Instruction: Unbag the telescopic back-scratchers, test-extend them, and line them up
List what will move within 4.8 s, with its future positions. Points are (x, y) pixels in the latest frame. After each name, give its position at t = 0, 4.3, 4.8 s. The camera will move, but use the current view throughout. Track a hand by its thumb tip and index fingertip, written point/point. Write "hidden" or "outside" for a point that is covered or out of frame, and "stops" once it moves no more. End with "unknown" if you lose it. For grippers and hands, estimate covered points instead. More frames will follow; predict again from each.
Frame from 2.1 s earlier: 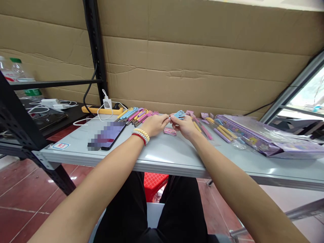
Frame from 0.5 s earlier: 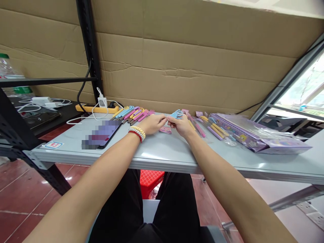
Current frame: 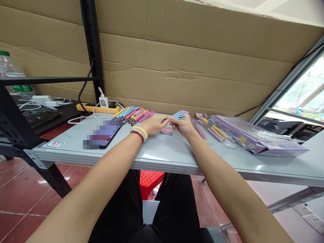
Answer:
blue telescopic back-scratcher: (169, 119) (199, 117) (200, 118)
left hand: (168, 120)/(168, 125) (132, 108)/(136, 108) (134, 112)/(134, 109)

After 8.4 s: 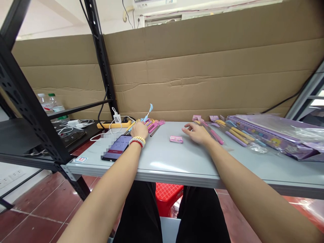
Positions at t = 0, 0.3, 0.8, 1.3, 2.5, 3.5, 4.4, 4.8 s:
pink telescopic back-scratcher: (213, 132) (213, 132) (213, 132) (213, 132) (213, 132) hidden (215, 122) (172, 121)
clear plastic sleeve: (213, 132) (213, 132) (213, 132) (213, 132) (213, 132) hidden (213, 121) (167, 120)
pink paper label: (197, 118) (197, 118) (197, 118) (197, 118) (197, 118) hidden (206, 111) (151, 109)
left hand: (143, 123)/(143, 125) (142, 127)/(140, 128) (145, 127)/(140, 125) (156, 132)/(153, 125) (154, 131)/(153, 132) (146, 130)/(148, 128) (149, 128)/(150, 128) (166, 122)/(167, 130)
right hand: (183, 129)/(184, 128) (183, 129)/(184, 128) (183, 129)/(184, 129) (193, 127)/(194, 128) (207, 125)/(214, 130) unknown

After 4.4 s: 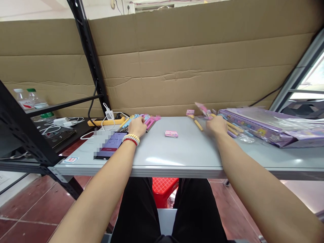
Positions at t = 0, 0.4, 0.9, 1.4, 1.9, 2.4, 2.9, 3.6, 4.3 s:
pink telescopic back-scratcher: (209, 115) (167, 115) (160, 114) (160, 114) (161, 115) (166, 116) (191, 109) (182, 126) (182, 126)
clear plastic sleeve: (208, 114) (162, 114) (155, 116) (155, 115) (155, 115) (154, 114) (139, 108) (155, 114) (164, 122)
pink paper label: (199, 105) (145, 103) (127, 113) (127, 113) (130, 114) (131, 110) (110, 116) (127, 110) (140, 111)
left hand: (144, 124)/(145, 123) (161, 117)/(162, 125) (154, 111)/(153, 117) (152, 111)/(152, 115) (154, 110)/(154, 115) (146, 109)/(148, 112) (126, 111)/(127, 112) (141, 109)/(142, 112) (155, 113)/(152, 119)
right hand: (205, 121)/(210, 120) (178, 120)/(175, 119) (186, 114)/(185, 115) (180, 119)/(180, 119) (182, 117)/(183, 119) (182, 119)/(182, 119) (201, 113)/(203, 116) (186, 127)/(190, 130) (178, 126)/(182, 128)

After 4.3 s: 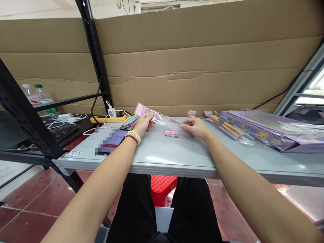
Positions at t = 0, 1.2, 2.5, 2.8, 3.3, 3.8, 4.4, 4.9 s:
clear plastic sleeve: (163, 121) (163, 122) (158, 166) (152, 167) (151, 165) stops
pink paper label: (141, 110) (142, 110) (167, 124) (169, 123) (168, 124) (170, 123) (168, 125) (171, 126)
left hand: (156, 112)/(153, 118) (156, 112)/(153, 118) (171, 132)/(166, 132) (170, 128)/(165, 131) (167, 126)/(164, 131) (168, 126)/(162, 132) (168, 126)/(162, 132) (168, 128)/(163, 135)
right hand: (179, 126)/(182, 128) (179, 128)/(183, 131) (176, 126)/(173, 127) (170, 127)/(173, 121) (168, 128)/(171, 123) (174, 121)/(175, 121) (169, 128)/(171, 129) (170, 127)/(172, 127)

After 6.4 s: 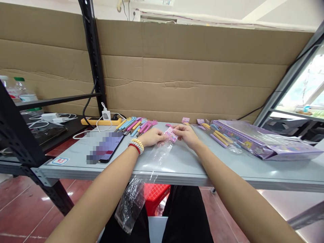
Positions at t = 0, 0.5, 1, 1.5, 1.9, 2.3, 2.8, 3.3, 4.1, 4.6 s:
clear plastic sleeve: (143, 175) (148, 178) (163, 172) (163, 174) (161, 177) (160, 176) (151, 178) (173, 180) (176, 168) (176, 172)
pink paper label: (171, 134) (179, 126) (180, 122) (181, 121) (181, 121) (181, 125) (173, 133) (171, 135) (168, 137) (168, 139)
left hand: (171, 138)/(162, 144) (170, 137)/(162, 143) (163, 133)/(162, 128) (161, 133)/(161, 127) (161, 134)/(162, 131) (161, 133)/(162, 133) (164, 133)/(163, 135) (163, 131)/(161, 134) (156, 126)/(155, 129) (162, 128)/(159, 132)
right hand: (172, 131)/(176, 135) (180, 124)/(182, 127) (179, 123)/(183, 126) (180, 125)/(184, 126) (182, 127)/(184, 126) (182, 129)/(184, 123) (173, 131)/(173, 133) (173, 129)/(176, 135) (171, 136)/(169, 135) (170, 131)/(170, 138)

